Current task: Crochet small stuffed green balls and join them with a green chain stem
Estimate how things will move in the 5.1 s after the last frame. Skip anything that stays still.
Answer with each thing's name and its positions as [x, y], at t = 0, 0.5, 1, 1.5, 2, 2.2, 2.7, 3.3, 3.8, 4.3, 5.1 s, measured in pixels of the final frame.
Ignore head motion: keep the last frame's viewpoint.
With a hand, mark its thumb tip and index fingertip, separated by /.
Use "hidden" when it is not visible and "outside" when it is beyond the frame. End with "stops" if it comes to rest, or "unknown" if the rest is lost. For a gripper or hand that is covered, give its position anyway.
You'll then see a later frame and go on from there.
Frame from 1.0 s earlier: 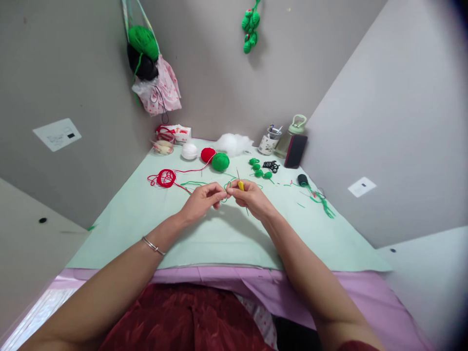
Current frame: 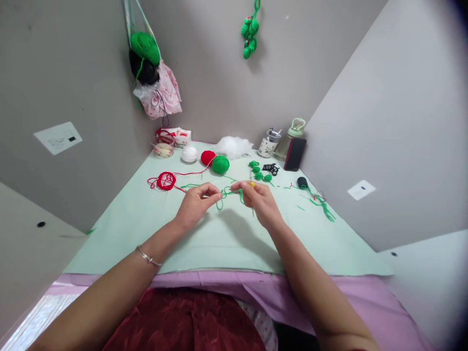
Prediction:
yellow-handled crochet hook: [252, 186] [282, 236] [265, 258] [280, 232] [273, 225] [273, 232] [269, 233] [268, 231] [286, 239] [266, 251] [277, 239]
green yarn strand with crochet stitches: [225, 195] [227, 214] [229, 217] [235, 227] [233, 226] [235, 225] [232, 224] [231, 223] [224, 214] [233, 217] [231, 222]
left hand: [225, 195]/[219, 198] [228, 212]/[223, 218] [232, 219]/[227, 224] [234, 224]/[230, 232] [231, 221]/[229, 230] [232, 223]/[231, 230] [234, 230]/[227, 235] [231, 228]/[226, 232] [224, 217]/[219, 225] [233, 221]/[235, 225] [222, 217]/[216, 211]
right hand: [240, 180]/[233, 189] [265, 228]/[261, 227] [247, 243]/[240, 232] [264, 227]/[252, 226] [264, 222]/[256, 223] [252, 228]/[248, 224] [249, 225]/[242, 222] [249, 224]/[240, 223] [264, 226]/[252, 224] [231, 228]/[229, 232] [239, 223]/[240, 232]

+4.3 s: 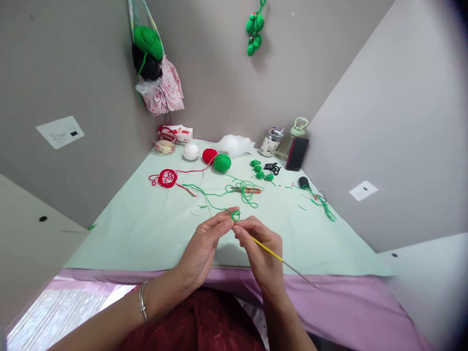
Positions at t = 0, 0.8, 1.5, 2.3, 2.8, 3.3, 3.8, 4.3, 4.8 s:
yellow-handled crochet hook: [268, 251] [279, 239] [296, 247] [295, 251] [291, 239] [285, 244] [268, 231] [279, 252] [271, 261]
green yarn strand with crochet stitches: [235, 215] [233, 221] [240, 219] [247, 218] [233, 210] [234, 216] [240, 231] [242, 231] [240, 225]
left hand: [235, 219]/[237, 224] [224, 215]/[218, 209] [229, 188]/[230, 189] [245, 216]/[254, 216] [234, 204]/[235, 207] [242, 221]/[242, 207] [246, 239]/[250, 222] [245, 226]/[247, 212] [240, 231]/[246, 223]
right hand: [233, 226]/[231, 231] [242, 221]/[242, 230] [249, 226]/[249, 237] [248, 226]/[247, 234] [263, 229]/[262, 228] [266, 233]/[259, 237] [250, 232]/[243, 241] [256, 243]/[244, 237] [250, 243]/[239, 233]

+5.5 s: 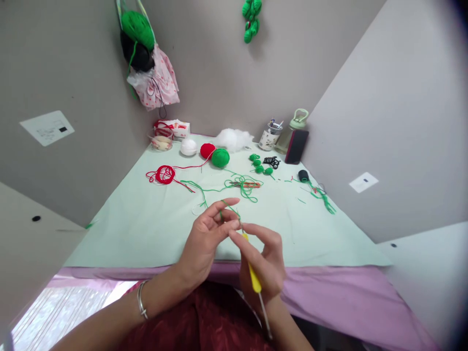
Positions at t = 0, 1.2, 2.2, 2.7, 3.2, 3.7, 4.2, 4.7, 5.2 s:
yellow-handled crochet hook: [252, 273] [286, 254] [287, 248] [285, 258] [284, 254] [285, 248] [291, 245] [295, 238] [299, 243]
left hand: [241, 219]/[237, 200] [238, 215]/[241, 202] [246, 224]/[247, 205] [243, 223]/[245, 204] [246, 220]/[245, 205] [243, 222]/[246, 206] [241, 220]/[245, 205] [238, 222]/[244, 209] [242, 223]/[246, 209]
right hand: [242, 242]/[232, 234] [258, 235]/[250, 229] [259, 231]/[254, 230] [255, 236]/[247, 229] [255, 234]/[245, 228] [259, 232]/[254, 229] [266, 232]/[259, 229] [276, 231]/[268, 228] [271, 228]/[264, 225]

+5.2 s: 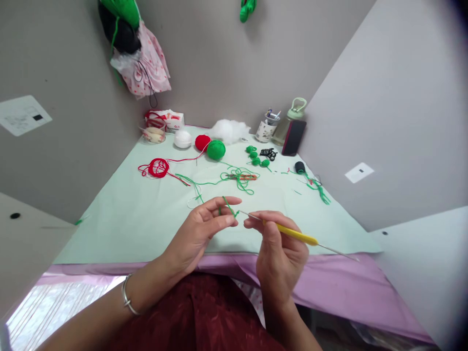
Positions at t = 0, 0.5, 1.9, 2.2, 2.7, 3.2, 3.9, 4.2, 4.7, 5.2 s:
yellow-handled crochet hook: [295, 234] [295, 239] [291, 254] [289, 251] [258, 259] [281, 224] [284, 226] [286, 226] stops
left hand: [237, 215]/[241, 201] [236, 212]/[234, 209] [238, 214]/[236, 212] [239, 216]/[237, 211] [241, 219]/[242, 200] stops
right hand: [266, 220]/[259, 216] [266, 225]/[258, 223] [258, 233]/[250, 224] [255, 230]/[247, 222] [242, 228]/[237, 218] [252, 216]/[246, 213] [257, 216]/[251, 216] [260, 217]/[254, 216] [266, 216]/[260, 217] [269, 217]/[261, 218]

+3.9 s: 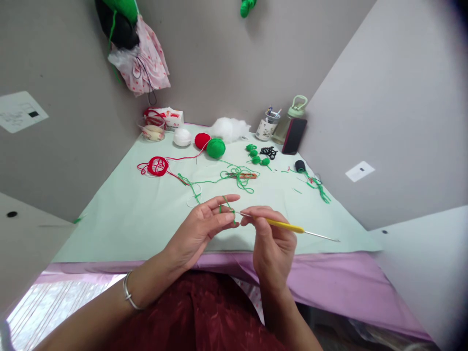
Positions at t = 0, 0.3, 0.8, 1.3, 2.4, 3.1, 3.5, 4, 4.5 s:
yellow-handled crochet hook: [284, 225] [287, 225] [288, 223] [286, 222] [255, 258] [278, 220] [264, 248] [276, 227] [260, 254]
right hand: [257, 215]/[251, 215] [260, 216]/[254, 215] [266, 215]/[260, 216] [269, 216]/[261, 217] [241, 225]/[236, 217] [255, 211]/[249, 210] [246, 221]/[239, 215] [248, 215]/[243, 210] [247, 221]/[239, 217]

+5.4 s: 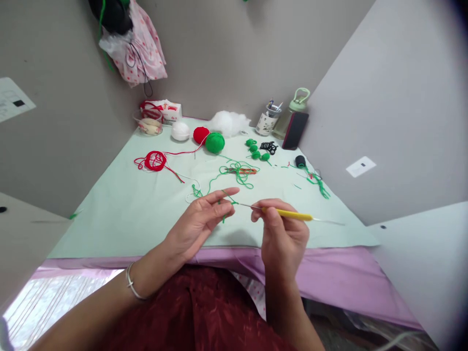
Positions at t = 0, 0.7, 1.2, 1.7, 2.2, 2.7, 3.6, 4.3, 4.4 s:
yellow-handled crochet hook: [292, 214] [285, 221] [280, 212] [282, 205] [290, 225] [297, 225] [288, 232] [282, 218] [285, 220]
green yarn strand with crochet stitches: [233, 204] [246, 208] [243, 212] stops
left hand: [237, 206]/[239, 190] [234, 198]/[245, 196] [245, 217]/[247, 194] [241, 215]/[247, 196] [239, 213]/[243, 194] [239, 208]/[244, 193] [241, 212]/[245, 195] [246, 219]/[247, 194] [245, 214]/[247, 197]
right hand: [263, 208]/[254, 207] [259, 206]/[253, 204] [258, 205]/[251, 204] [270, 202]/[258, 208] [262, 218]/[251, 214] [269, 215]/[259, 211] [257, 217]/[250, 210] [257, 211]/[249, 207] [258, 209]/[249, 207]

